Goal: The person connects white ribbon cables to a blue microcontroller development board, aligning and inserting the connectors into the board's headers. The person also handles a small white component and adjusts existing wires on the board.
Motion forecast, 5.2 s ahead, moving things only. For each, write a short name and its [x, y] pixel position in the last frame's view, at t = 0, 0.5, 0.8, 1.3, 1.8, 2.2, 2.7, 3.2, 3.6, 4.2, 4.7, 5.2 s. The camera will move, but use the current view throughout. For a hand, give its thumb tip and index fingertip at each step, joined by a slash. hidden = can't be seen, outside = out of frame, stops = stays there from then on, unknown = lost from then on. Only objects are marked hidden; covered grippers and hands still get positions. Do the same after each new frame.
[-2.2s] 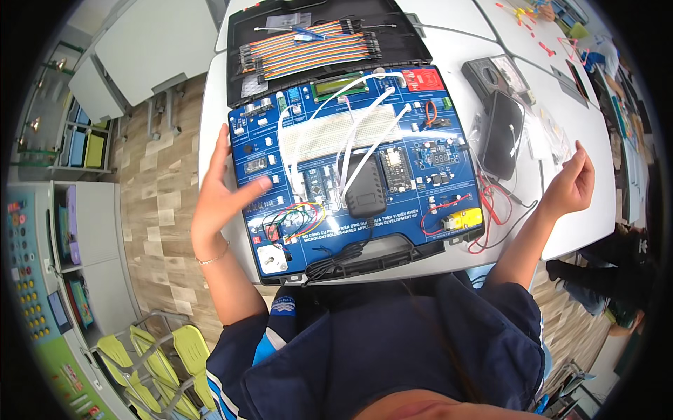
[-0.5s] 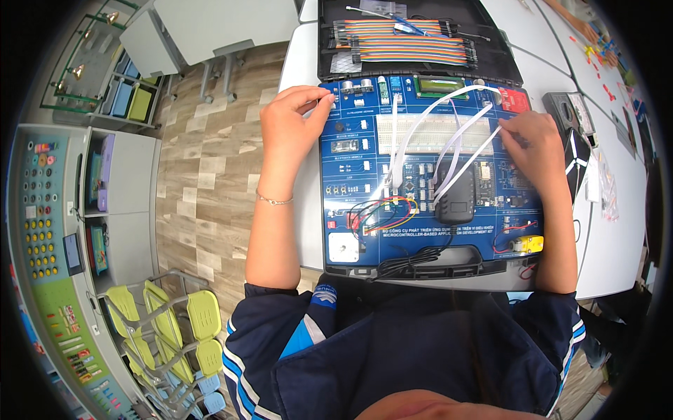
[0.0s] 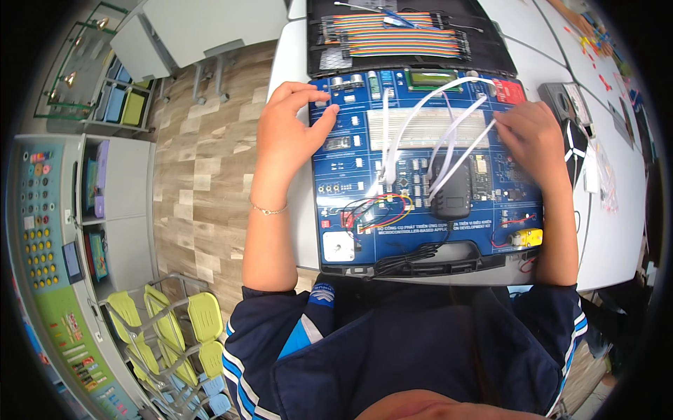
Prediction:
white ribbon cable: [462, 157] [457, 155] [459, 155] [460, 156] [458, 156] [456, 155] [457, 156] [460, 154] [461, 171] [487, 206] [502, 231] [486, 196]
left hand: [336, 110]/[324, 98] [358, 151]/[326, 101] [359, 151]/[329, 102] [357, 151]/[327, 104] [357, 148]/[324, 99] [356, 148]/[325, 100] [355, 146]/[324, 98] [356, 147]/[324, 98] [356, 145]/[325, 95] stops
right hand: [502, 125]/[502, 117] [496, 122]/[499, 117] [500, 124]/[500, 117] [503, 124]/[500, 115] [503, 120]/[497, 111] [501, 121]/[496, 113] [502, 123]/[500, 116] [505, 114]/[502, 108] [494, 172]/[485, 155] [435, 216]/[433, 210] [428, 220]/[426, 213] [427, 228]/[420, 220]

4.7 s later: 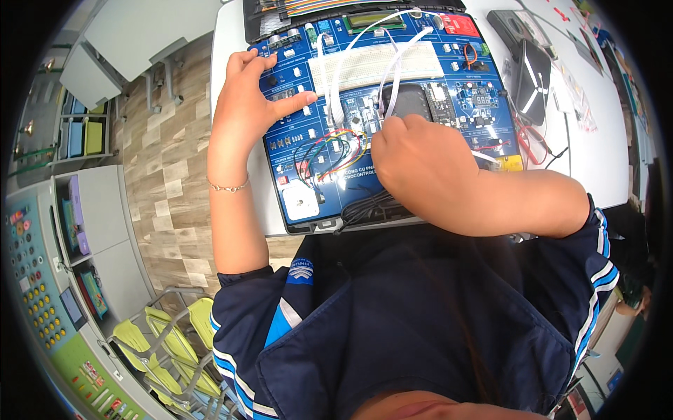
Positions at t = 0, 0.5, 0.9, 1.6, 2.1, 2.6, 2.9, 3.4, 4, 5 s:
white ribbon cable: [478, 155] [452, 123] [461, 119] [469, 137] hidden hidden hidden hidden hidden hidden
white ribbon cable with lilac tint: [396, 59] [396, 59] [396, 59] [396, 59] [396, 59] [396, 59] [396, 59] [393, 60] [399, 59] [448, 48]
right hand: [394, 158]/[390, 151] [395, 167]/[385, 161] [386, 155]/[380, 151] [385, 159]/[382, 153] [384, 139]/[375, 133] [532, 58]/[511, 49] [492, 48]/[496, 42] [429, 35]/[426, 27] [434, 29]/[432, 26] [385, 105]/[371, 95]

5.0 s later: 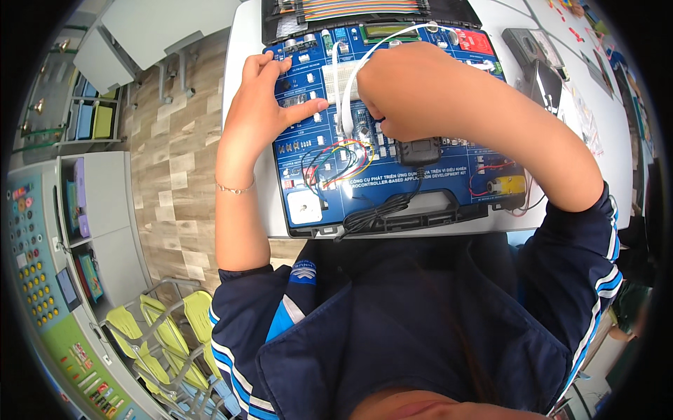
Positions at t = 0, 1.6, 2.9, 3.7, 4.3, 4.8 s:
white ribbon cable with lilac tint: [463, 65] hidden [439, 90] [429, 30] [387, 37] [400, 34]
thin white ribbon cable: [408, 59] [408, 59] [408, 59] [417, 49] [403, 48] [418, 44]
right hand: [396, 116]/[383, 105] [398, 143]/[391, 124] [399, 150]/[390, 145] [419, 54]/[431, 44] [405, 44]/[391, 37] [410, 44]/[395, 37]

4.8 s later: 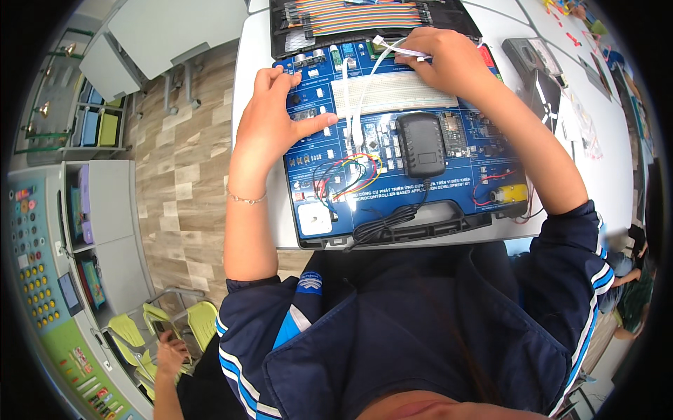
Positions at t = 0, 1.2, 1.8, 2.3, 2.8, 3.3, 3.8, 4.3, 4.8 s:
white ribbon cable with lilac tint: [405, 50] [523, 39] [543, 115] hidden hidden hidden hidden hidden hidden
thin white ribbon cable: [421, 58] [503, 42] [526, 99] hidden hidden hidden hidden hidden hidden
white ribbon cable: [346, 99] [346, 99] [346, 99] [346, 99] [338, 103] [336, 96] [353, 118] [375, 76] [379, 71]
left hand: [333, 122]/[293, 78] [325, 122]/[288, 80] [326, 123]/[290, 80] [327, 125]/[290, 80] [331, 123]/[298, 79] [332, 125]/[294, 78] [327, 134]/[326, 104] [316, 150]/[297, 89] [316, 148]/[297, 88]
right hand: [413, 58]/[398, 52] [492, 31]/[473, 30] [541, 92]/[534, 83] [386, 41]/[383, 27] [358, 56]/[355, 57] [360, 48]/[367, 48] [387, 123]/[363, 107] [359, 147]/[364, 151] [356, 152]/[359, 153]

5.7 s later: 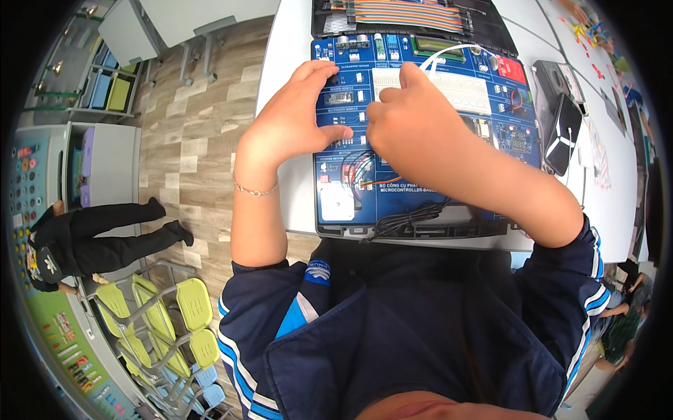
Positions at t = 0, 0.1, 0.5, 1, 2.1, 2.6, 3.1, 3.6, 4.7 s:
white ribbon cable with lilac tint: hidden hidden hidden hidden [540, 134] [540, 134] [536, 127] [551, 126] [573, 160]
left hand: [345, 132]/[334, 68] [344, 131]/[333, 67] [343, 132]/[332, 67] [344, 133]/[337, 68] [264, 46]/[274, 42] [258, 48]/[269, 42] [254, 50]/[264, 43] stops
right hand: [393, 136]/[396, 141] [392, 140]/[396, 144] [394, 135]/[399, 138] [584, 67]/[569, 34] [558, 110]/[560, 95] [547, 166]/[555, 157] [534, 144]/[539, 140] [551, 114]/[549, 118] [584, 114]/[569, 90]

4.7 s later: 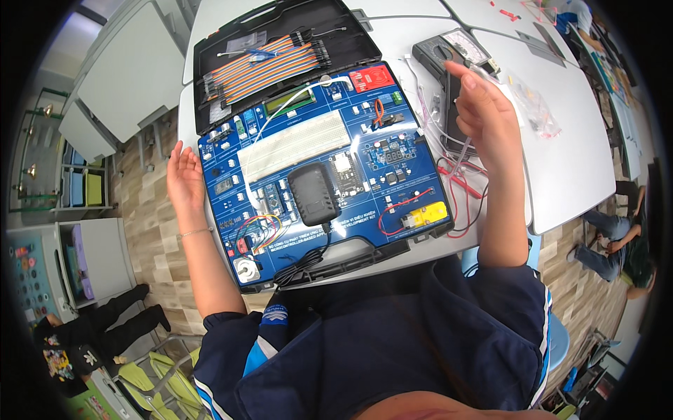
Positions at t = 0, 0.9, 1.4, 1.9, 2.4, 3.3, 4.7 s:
left hand: [172, 152]/[180, 141] [173, 152]/[182, 141] [174, 151]/[182, 140] [174, 151]/[183, 140] [174, 151]/[183, 141] [174, 151]/[183, 141] [185, 144]/[191, 134]
right hand: [464, 81]/[443, 63] [466, 88]/[449, 79] [465, 87]/[449, 73] [466, 86]/[452, 65] [497, 76]/[462, 64] [488, 93]/[470, 75] [482, 79]/[468, 69]

